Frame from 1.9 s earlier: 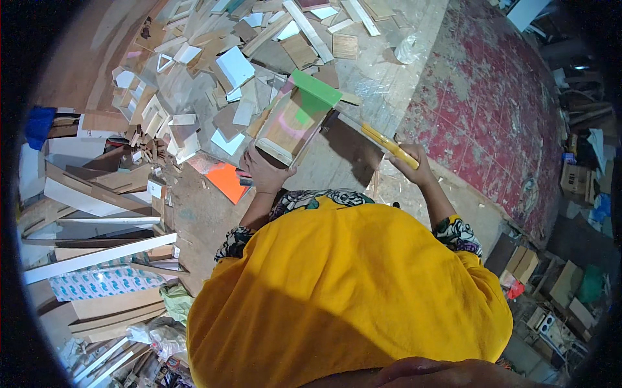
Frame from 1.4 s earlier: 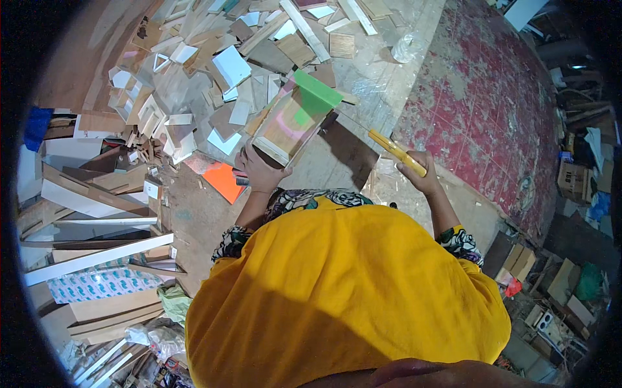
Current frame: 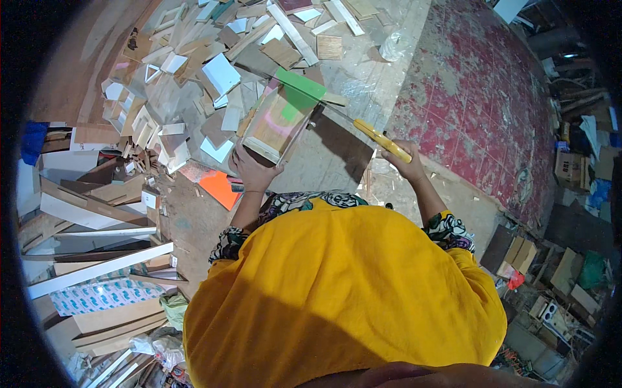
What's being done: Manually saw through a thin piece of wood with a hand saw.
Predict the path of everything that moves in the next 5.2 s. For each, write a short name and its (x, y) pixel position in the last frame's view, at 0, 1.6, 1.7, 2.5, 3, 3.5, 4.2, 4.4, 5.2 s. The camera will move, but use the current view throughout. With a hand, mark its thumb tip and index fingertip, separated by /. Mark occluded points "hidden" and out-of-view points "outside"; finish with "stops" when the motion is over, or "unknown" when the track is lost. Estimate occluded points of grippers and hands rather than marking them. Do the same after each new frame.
hand saw with yellow handle: (354, 122) (369, 123) (369, 123) (369, 120) (372, 125) (375, 125) (374, 121) (370, 122) (375, 99)
right hand: (382, 154)/(387, 155) (402, 154)/(411, 157) (402, 155)/(411, 157) (406, 155)/(415, 158) (407, 161)/(417, 165) (408, 162)/(419, 166) (409, 158)/(417, 162) (404, 159)/(413, 163) (392, 146)/(396, 144)

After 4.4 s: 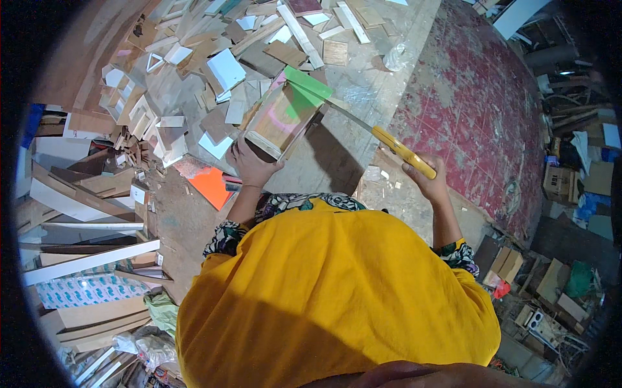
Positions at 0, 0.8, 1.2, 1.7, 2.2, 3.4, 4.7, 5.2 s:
hand saw with yellow handle: (371, 129) (376, 107) (350, 84) stops
small white rectangular wood piece: (263, 145) (262, 145) (263, 145) (264, 144) (266, 146) (264, 171) stops
beige angle-cut wood strip: (301, 134) (300, 136) (301, 137) (299, 136) (293, 136) (298, 141) (290, 145) (290, 145)
wood strip with green and pink paint: (263, 105) (264, 104) (264, 103) (265, 105) (266, 105) (269, 120) stops
left hand: (280, 162)/(244, 131) (280, 161)/(242, 131) (282, 161)/(243, 132) (282, 162)/(244, 131) (282, 166)/(249, 131) (271, 141)/(261, 116) (258, 144)/(251, 131) (258, 145)/(250, 132)
right hand: (403, 166)/(412, 171) (391, 154)/(394, 152) (360, 128)/(366, 121) (322, 122)/(310, 106) (313, 123)/(305, 120) (318, 143)/(310, 129) (294, 133)/(285, 119) (294, 132)/(284, 118)

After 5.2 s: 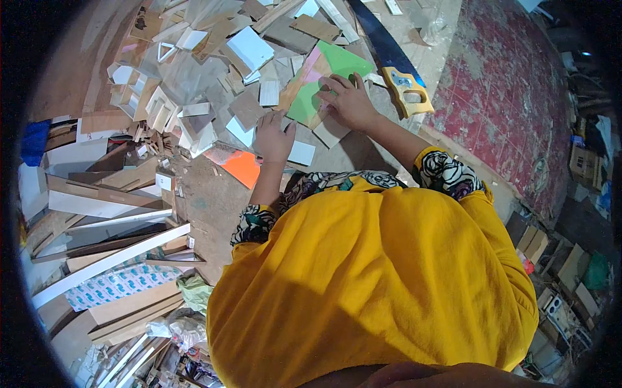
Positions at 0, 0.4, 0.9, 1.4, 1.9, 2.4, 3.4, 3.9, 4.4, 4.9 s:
hand saw with yellow handle: (392, 60) (392, 60) (392, 60) (392, 60) (392, 60) (399, 63) (400, 106) (408, 104) (417, 107) (420, 102)
left hand: (293, 125)/(284, 111) (300, 125)/(285, 109) (323, 88)/(318, 71) (325, 91)/(316, 68) (323, 90)/(315, 68) (326, 91)/(321, 68) stops
right hand: (331, 110)/(320, 95) (331, 109)/(320, 95) (329, 106)/(322, 94) (376, 119)/(375, 95) (387, 129)/(385, 120) (413, 113)/(418, 108) (427, 139)/(436, 142) (435, 136)/(443, 137) (449, 138)/(457, 141) (449, 137)/(460, 143)

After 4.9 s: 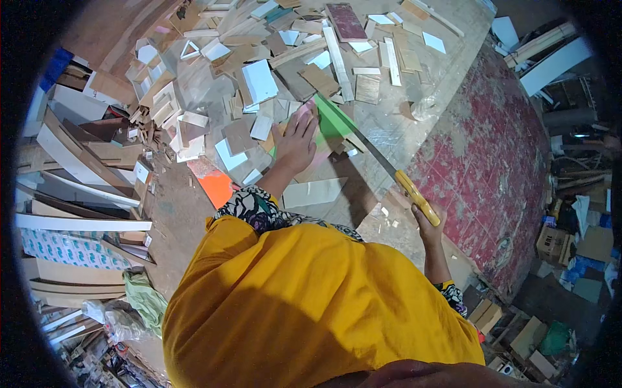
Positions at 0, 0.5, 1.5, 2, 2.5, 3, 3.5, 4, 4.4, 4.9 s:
hand saw with yellow handle: (392, 171) (383, 169) (377, 167) (386, 173) (387, 172) (383, 164) (401, 176) (372, 141) stops
wood strip with green and pink paint: hidden hidden hidden hidden hidden hidden hidden (271, 119) (255, 126) (241, 131)
left hand: (311, 143)/(313, 120) (310, 142)/(312, 120) (311, 142)/(313, 121) (311, 142)/(313, 119) (311, 140)/(312, 119) (311, 139)/(312, 117) (312, 137)/(306, 111) (276, 98)/(271, 87) (249, 104)/(263, 105) (236, 110)/(254, 115)
right hand: (411, 206)/(420, 214) (403, 205)/(413, 211) (396, 202)/(406, 208) (406, 210)/(411, 209) (407, 208)/(417, 212) (406, 200)/(415, 205) (407, 221)/(410, 224) (355, 192)/(362, 183) (315, 177)/(330, 158) (277, 191)/(287, 176)

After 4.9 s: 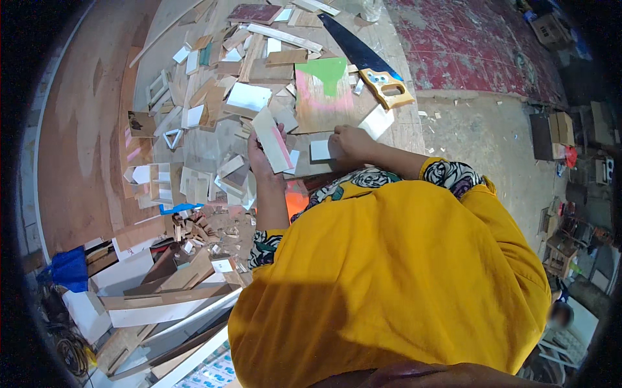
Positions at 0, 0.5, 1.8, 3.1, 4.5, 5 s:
green and pink painted plywood sheet: (323, 94) (325, 92) (415, 146) (379, 128) (392, 130) (395, 130)
wood strip with green and pink paint: (272, 141) (271, 140) (349, 131) (301, 128) (383, 134) (400, 122)
left hand: (253, 130)/(270, 122) (255, 127)/(264, 120) (351, 149)/(360, 132) (307, 117)/(296, 101) (365, 156)/(371, 130) (399, 151)/(406, 119)
right hand: (340, 159)/(336, 142) (339, 96)/(352, 82) (418, 163)/(419, 164) (405, 150)/(420, 141) (415, 165)/(414, 158) (417, 149)/(425, 141)

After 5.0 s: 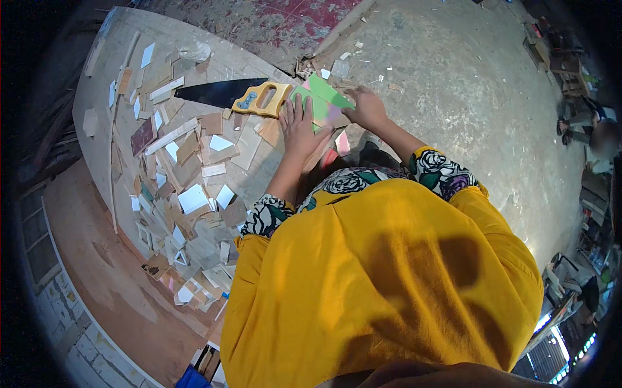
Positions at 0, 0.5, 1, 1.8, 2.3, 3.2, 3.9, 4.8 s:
hand saw with yellow handle: (235, 94) (235, 94) (235, 94) (235, 94) (235, 94) (235, 94) (243, 87) (342, 102)
right hand: (343, 111)/(345, 96) (351, 112)/(345, 108) (351, 113)/(345, 110) (351, 126)/(343, 109) (341, 108)/(338, 99) (318, 111)/(308, 101) (301, 108)/(292, 95) (384, 131)/(383, 127)

